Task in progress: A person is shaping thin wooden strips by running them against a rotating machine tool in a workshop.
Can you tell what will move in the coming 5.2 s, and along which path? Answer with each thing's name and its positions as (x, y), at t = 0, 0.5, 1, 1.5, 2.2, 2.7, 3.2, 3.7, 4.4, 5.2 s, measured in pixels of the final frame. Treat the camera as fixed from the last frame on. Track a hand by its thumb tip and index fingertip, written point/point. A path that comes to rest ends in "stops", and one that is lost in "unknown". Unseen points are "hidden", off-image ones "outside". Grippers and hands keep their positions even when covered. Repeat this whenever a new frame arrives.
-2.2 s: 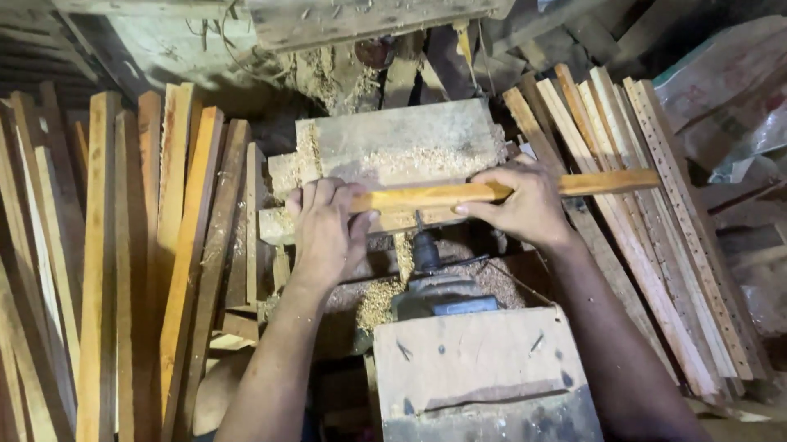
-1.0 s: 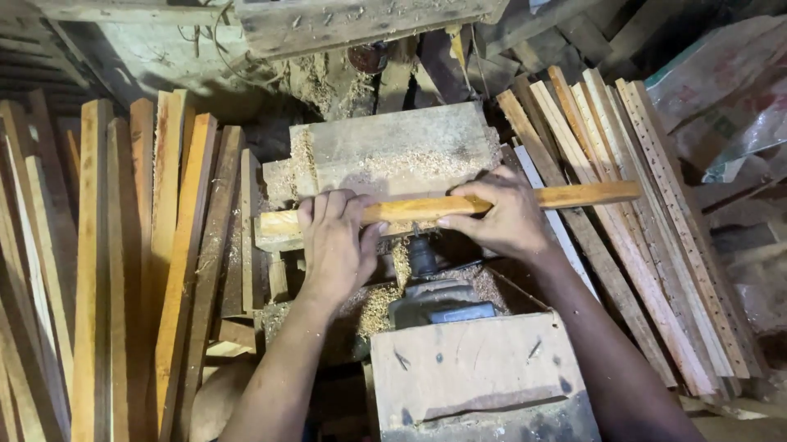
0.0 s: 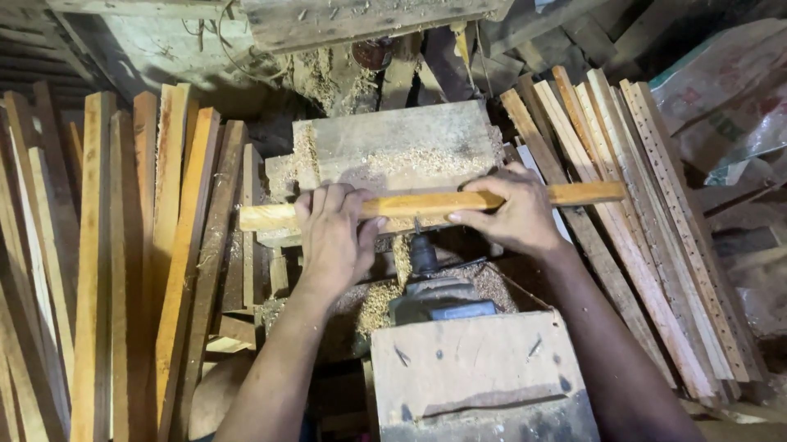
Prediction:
yellow-orange wooden strip: (433, 204) (417, 202) (413, 203) (396, 202) (384, 201) (376, 213) (360, 208) (352, 210) (336, 208) (319, 213)
right hand: (458, 218)/(469, 196) (440, 217)/(450, 193) (442, 217)/(451, 194) (457, 216)/(468, 191) (437, 217)/(450, 193) (438, 223)/(448, 199) (457, 218)/(469, 193) (455, 220)/(466, 197) (450, 214)/(458, 191) (449, 214)/(457, 192)

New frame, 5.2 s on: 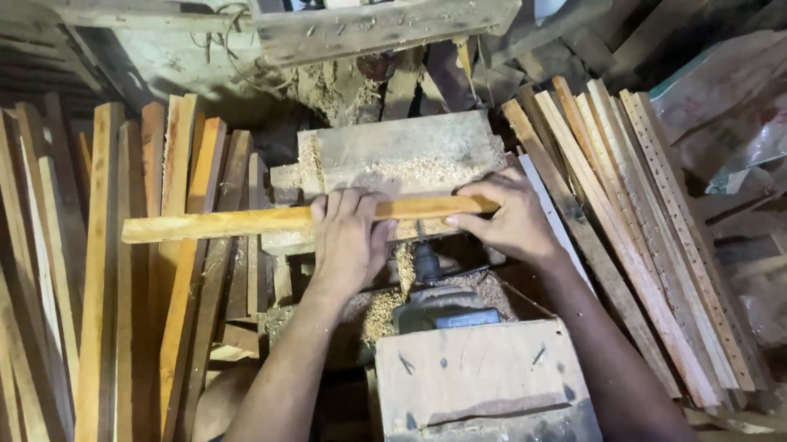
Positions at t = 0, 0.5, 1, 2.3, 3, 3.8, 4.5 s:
yellow-orange wooden strip: (322, 217) (316, 222) (302, 216) (280, 218) (268, 215) (250, 216) (244, 225)
left hand: (391, 228)/(383, 204) (384, 229)/(377, 208) (387, 230)/(380, 203) (383, 225)/(376, 204) (389, 227)/(382, 202) (368, 221)/(363, 200) (390, 232)/(382, 209)
right hand: (452, 219)/(460, 197) (448, 226)/(458, 203) (456, 220)/(461, 198) (444, 220)/(451, 198) (446, 219)/(449, 195) (448, 212)/(446, 188) (444, 224)/(440, 200)

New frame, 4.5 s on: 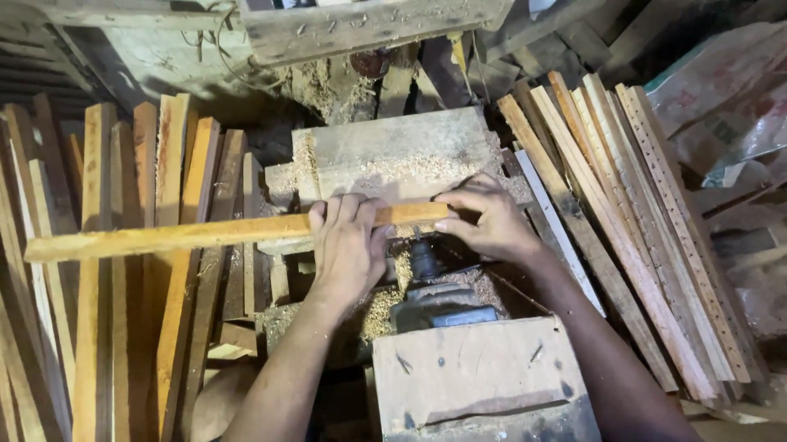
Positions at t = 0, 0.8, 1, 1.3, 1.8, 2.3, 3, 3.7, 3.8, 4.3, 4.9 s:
yellow-orange wooden strip: (240, 230) (222, 228) (222, 230) (219, 230) (287, 218) (557, 196) (718, 199) (697, 231) stops
reddish-brown wooden strip with pale side: (90, 279) (90, 279) (90, 279) (90, 279) (90, 279) (90, 279) (90, 279) (90, 279) (90, 279) (87, 303) (172, 241)
left hand: (387, 234)/(379, 210) (385, 228)/(380, 205) (385, 232)/(379, 209) (388, 234)/(382, 212) (336, 227)/(343, 199) (547, 217)/(563, 175) (684, 245)/(694, 201) (203, 295)/(184, 269) (167, 318)/(123, 316) (81, 394)/(100, 390) (50, 334)/(117, 315)
right hand: (441, 224)/(437, 201) (428, 219)/(424, 198) (432, 223)/(426, 201) (431, 225)/(426, 202) (453, 219)/(463, 162) (648, 295)/(657, 271) (732, 291)/(755, 278) (343, 268)/(313, 236) (277, 295)/(243, 266) (101, 360)/(121, 329) (146, 304)/(184, 273)

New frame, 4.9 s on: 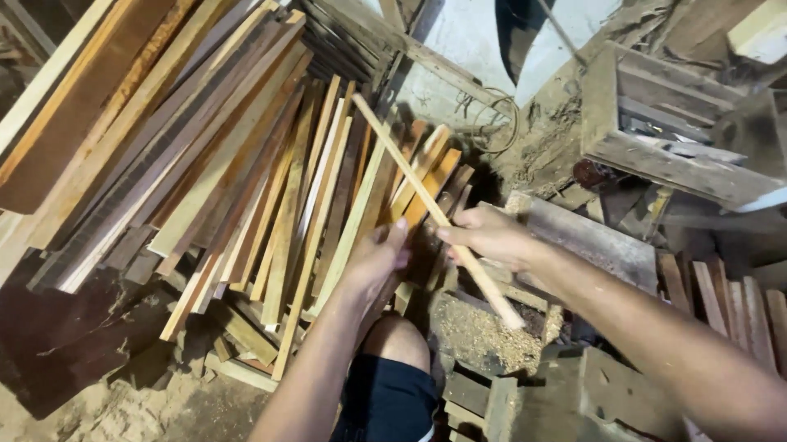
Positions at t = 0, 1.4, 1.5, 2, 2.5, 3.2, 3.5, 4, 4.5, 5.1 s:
reddish-brown wooden strip with pale side: (433, 209) (695, 337) (698, 337) (704, 338) (705, 341) (693, 339) (690, 341) (678, 332) (676, 335) (667, 329)
left hand: (403, 219)/(398, 231) (570, 290)/(576, 275) (570, 291)/(577, 275) (574, 292)/(580, 279) (576, 295)/(580, 282) (571, 295)/(573, 280) (570, 295)/(573, 281) (548, 287)/(554, 270) (552, 290)/(557, 276) (570, 292)/(573, 278)
right hand: (444, 235)/(450, 231) (625, 315)/(639, 296) (626, 315)/(639, 299) (630, 317)/(644, 301) (629, 320)/(642, 306) (616, 312)/(628, 299) (614, 315)/(625, 301) (636, 325)/(653, 305) (631, 328)/(649, 314) (622, 316)/(637, 304)

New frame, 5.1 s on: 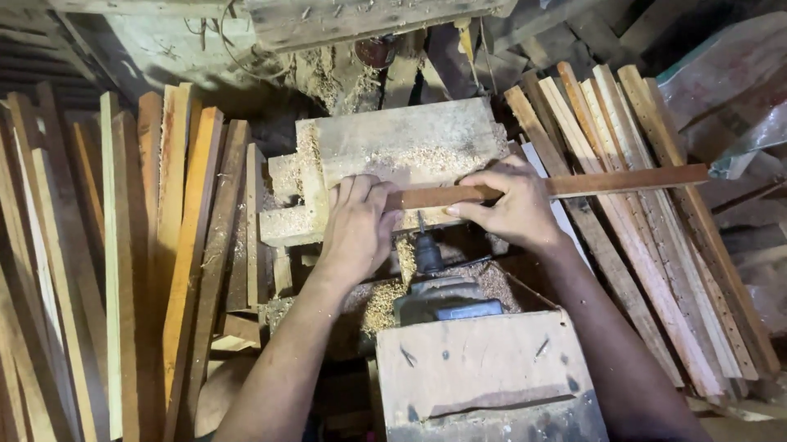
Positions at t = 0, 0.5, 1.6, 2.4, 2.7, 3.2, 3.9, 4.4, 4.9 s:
reddish-brown wooden strip with pale side: (516, 189) (512, 189) (494, 193) (474, 191) (474, 194) (459, 195) (446, 192) (439, 202) (419, 199)
left hand: (395, 215)/(394, 195) (390, 216)/(385, 191) (389, 219)/(383, 196) (373, 221)/(363, 196) (373, 221)/(364, 200) (392, 219)/(383, 193) (379, 217)/(371, 193) (372, 226)/(362, 204) (390, 221)/(380, 195)

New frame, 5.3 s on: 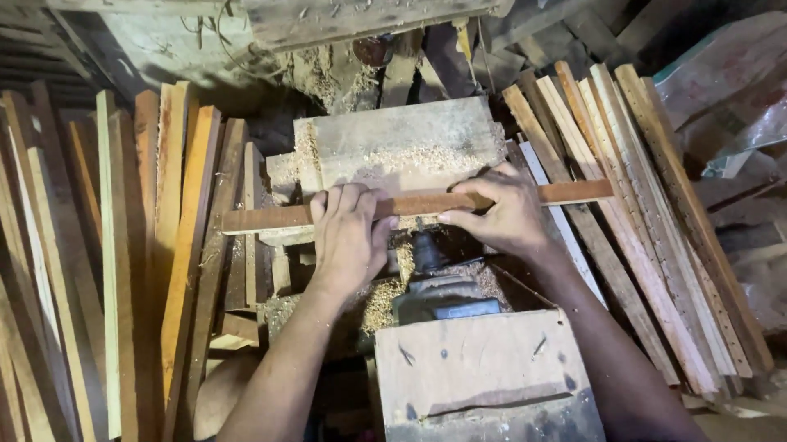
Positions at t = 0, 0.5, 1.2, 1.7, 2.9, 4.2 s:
reddish-brown wooden strip with pale side: (418, 205) (399, 199) (384, 200) (381, 208) (342, 204) (313, 213)
left hand: (389, 224)/(382, 201) (367, 219)/(360, 197) (389, 220)/(382, 194) (389, 227)/(381, 202) (393, 220)/(384, 194) (394, 223)/(384, 200)
right hand: (446, 218)/(457, 196) (462, 211)/(475, 186) (448, 211)/(462, 189) (442, 219)/(459, 194) (443, 214)/(454, 191) (457, 218)/(466, 193)

